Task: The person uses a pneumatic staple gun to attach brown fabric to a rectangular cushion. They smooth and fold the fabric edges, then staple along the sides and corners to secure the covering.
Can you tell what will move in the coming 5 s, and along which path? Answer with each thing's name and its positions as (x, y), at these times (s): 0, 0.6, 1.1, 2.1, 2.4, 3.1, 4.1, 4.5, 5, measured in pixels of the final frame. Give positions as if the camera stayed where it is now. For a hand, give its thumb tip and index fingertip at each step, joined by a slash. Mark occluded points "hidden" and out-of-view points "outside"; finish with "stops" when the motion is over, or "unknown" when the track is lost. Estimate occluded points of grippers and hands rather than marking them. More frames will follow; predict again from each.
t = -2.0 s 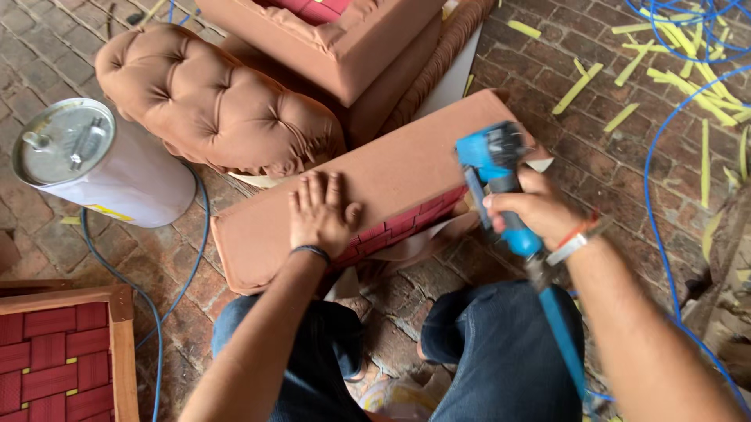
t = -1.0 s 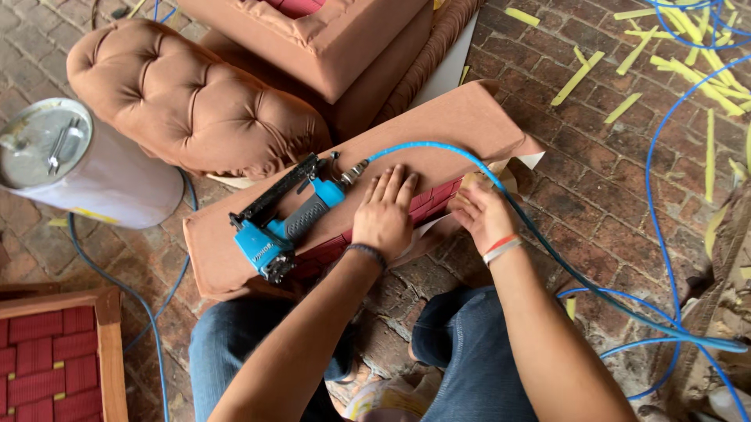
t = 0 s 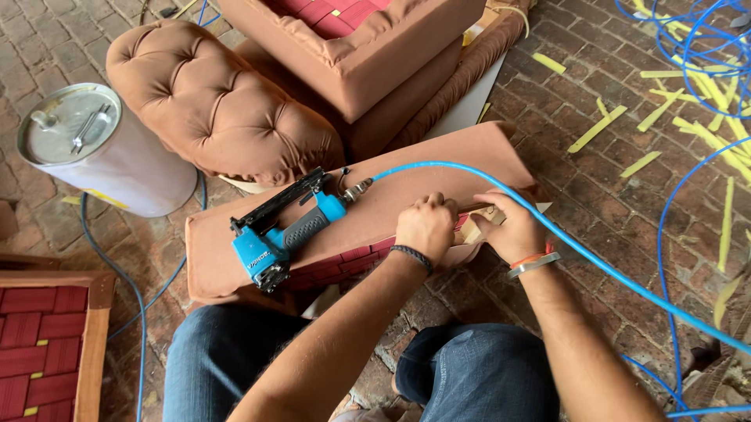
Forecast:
blue pneumatic staple gun: (285, 231) (285, 231) (285, 231) (283, 251) (306, 304) (254, 341) (267, 321) stops
rectangular cushion frame with brown fabric cover: (370, 211) (372, 210) (389, 220) (385, 263) (385, 263) (384, 257) stops
blue air hose: (516, 197) (516, 197) (516, 197) (528, 292) (525, 311) (496, 393) stops
left hand: (446, 219)/(449, 214) (455, 208)/(453, 200) (417, 197)/(410, 180) (338, 257)/(332, 234) (360, 321)/(363, 279) (388, 347)/(379, 316) (448, 310)/(458, 292) (453, 308)/(454, 294) (474, 294)/(469, 282)
right hand: (471, 217)/(476, 197) (471, 202)/(469, 198) (469, 233)/(474, 232) (557, 279)/(556, 280) (570, 321)/(571, 317) (480, 327)/(481, 310) (478, 316)/(475, 309) (482, 315)/(477, 309) (482, 316)/(484, 298)

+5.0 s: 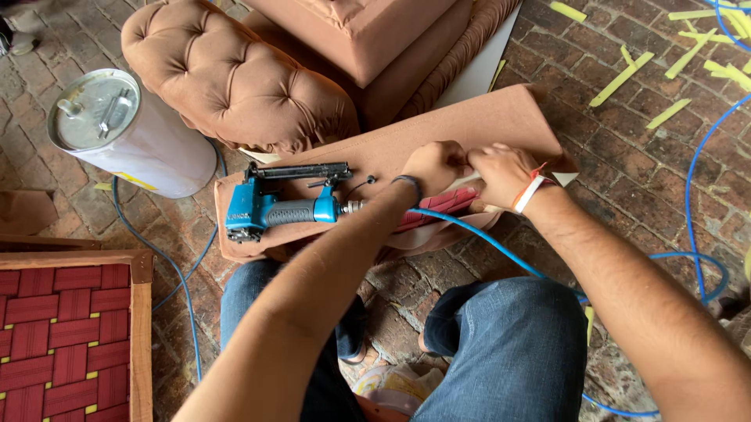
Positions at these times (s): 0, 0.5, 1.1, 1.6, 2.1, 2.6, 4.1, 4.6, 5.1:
blue pneumatic staple gun: (279, 204) (279, 204) (279, 204) (279, 204) (279, 204) (279, 204) (503, 240) (491, 245) (511, 207)
rectangular cushion frame with brown fabric cover: (385, 168) (396, 175) (401, 171) (403, 184) (389, 170) (384, 169) (349, 196) (348, 196) (341, 194)
blue air hose: (493, 241) (493, 241) (493, 241) (493, 241) (493, 241) (493, 241) (474, 322) (469, 326) (436, 312)
left hand: (465, 170)/(461, 161) (414, 134)/(387, 119) (410, 113)/(390, 135) (477, 126)/(490, 96) (481, 180)/(499, 145) (476, 200)/(505, 149) (440, 202)/(472, 154) (433, 205)/(468, 160) (422, 205)/(428, 172)
right hand: (472, 184)/(472, 165) (487, 176)/(484, 168) (469, 194)/(484, 174) (471, 197)/(479, 187) (475, 189)/(475, 193) (373, 288)/(364, 276) (485, 246)/(498, 228) (472, 251)/(491, 230) (493, 209)/(495, 210)

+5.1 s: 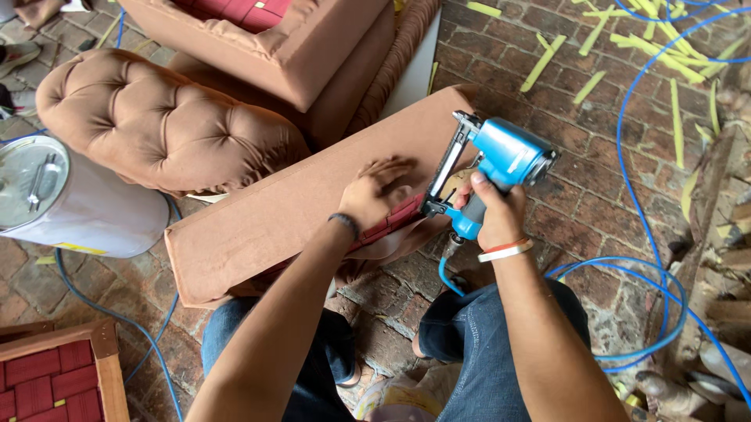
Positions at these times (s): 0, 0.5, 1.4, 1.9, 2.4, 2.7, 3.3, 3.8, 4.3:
blue pneumatic staple gun: (487, 173) (371, 108) (364, 126) (360, 124) (374, 127) (377, 127) (369, 149) (360, 131) (423, 192)
rectangular cushion frame with brown fabric cover: (326, 202) (340, 183) stops
blue air hose: (446, 279) (357, 261) (339, 208) (330, 197) (328, 213) (335, 211) (335, 215) (335, 217) (352, 323)
left hand: (408, 191)/(406, 161) (351, 133)/(323, 88) (235, 100)/(237, 100) (237, 102)/(241, 104) (241, 98)/(240, 101) (286, 136)/(274, 118) (292, 160)/(269, 140) (288, 161)/(265, 143) (353, 236)/(360, 210)
right hand: (473, 178)/(474, 179) (367, 107)/(364, 107) (366, 124)/(364, 128) (359, 123)/(358, 128) (374, 126)/(372, 134) (374, 130)/(372, 128) (365, 151)/(364, 154) (361, 127)/(358, 126) (430, 195)/(424, 193)

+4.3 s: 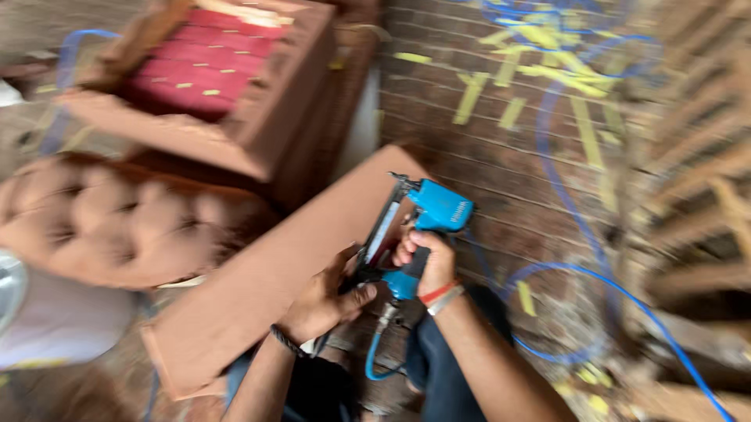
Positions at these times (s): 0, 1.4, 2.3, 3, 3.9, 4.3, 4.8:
blue pneumatic staple gun: (411, 234) (385, 284) (225, 335) (223, 349) (238, 391) (233, 357) (198, 376)
blue air hose: (371, 366) (379, 415) outside outside outside outside outside
green foam container: hidden outside (330, 209) (308, 202) stops
strip of metal staples: hidden hidden hidden (244, 180) (207, 378) (173, 304) (131, 237)
left hand: (359, 286)/(358, 260) (373, 355)/(367, 342) (240, 415)/(227, 391) outside/(224, 415) outside/(223, 420) outside outside
right hand: (416, 235)/(410, 233) outside (295, 195)/(300, 183) (252, 182)/(252, 168) (228, 364)/(215, 362) (191, 314)/(184, 299) (145, 232)/(142, 220)

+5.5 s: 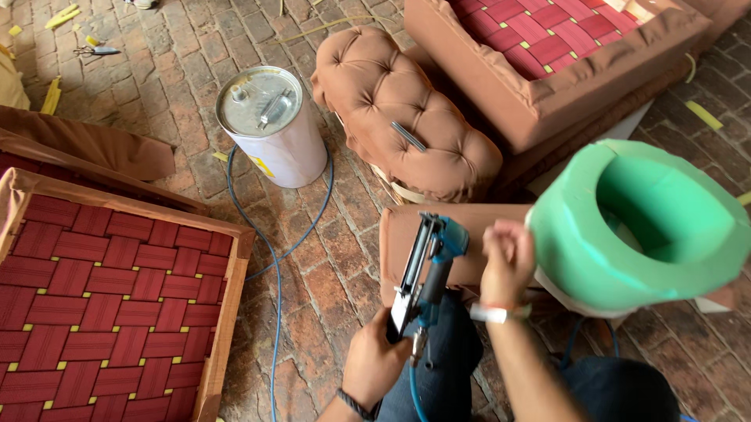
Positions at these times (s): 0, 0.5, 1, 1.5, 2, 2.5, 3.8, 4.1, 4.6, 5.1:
blue pneumatic staple gun: (425, 272) (495, 324) (472, 351) (501, 366) (538, 374) outside outside outside (682, 382) (496, 260)
rectangular cushion frame with brown fabric cover: (510, 240) (510, 240) (510, 240) (510, 240) (510, 240) (510, 240) (510, 240) (510, 240) (510, 240) (533, 251)
blue air hose: (418, 399) outside outside outside outside outside outside outside outside outside
green foam container: (634, 229) (634, 229) (634, 229) (634, 229) (684, 241) hidden hidden hidden hidden hidden
left hand: (407, 339)/(395, 326) (431, 394)/(417, 335) (420, 317)/(441, 338) (482, 360)/(477, 351) (506, 368)/(503, 359) (570, 416)/(570, 397) (608, 418)/(602, 400) (591, 410)/(594, 391) (566, 353)/(580, 348) (458, 256)/(452, 244)
right hand: (478, 225)/(486, 219) (499, 272)/(484, 278) (459, 306)/(456, 308) (568, 313)/(577, 280) (678, 288)/outside unknown

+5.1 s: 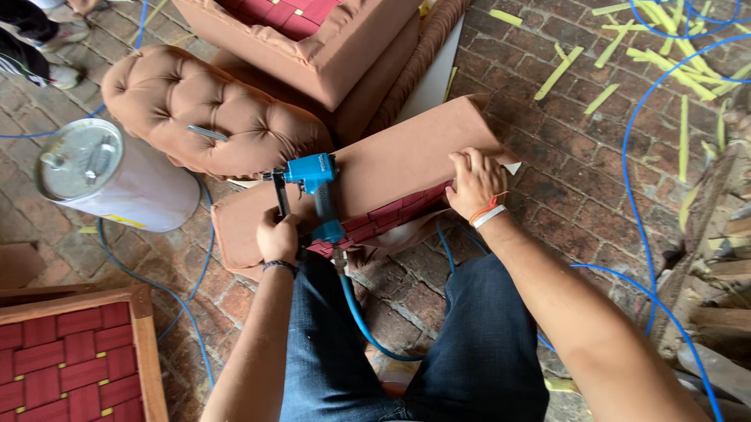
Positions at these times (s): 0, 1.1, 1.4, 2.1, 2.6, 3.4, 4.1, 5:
rectangular cushion frame with brown fabric cover: (370, 182) (361, 181) (362, 181) (363, 190) stops
blue air hose: (370, 340) (401, 344) stops
left hand: (294, 212)/(289, 205) (428, 188)/(429, 180) (430, 182)/(429, 177) (436, 177)/(432, 174) (424, 175)/(427, 176) (436, 183)/(433, 180) (423, 172)/(425, 165) (452, 182)/(464, 149)
right hand: (446, 187)/(448, 156) (453, 174)/(451, 173) (454, 171)/(446, 167) (454, 175)/(443, 169) (437, 195)/(440, 177) (461, 174)/(450, 169) (445, 195)/(438, 175) (445, 191)/(450, 195)

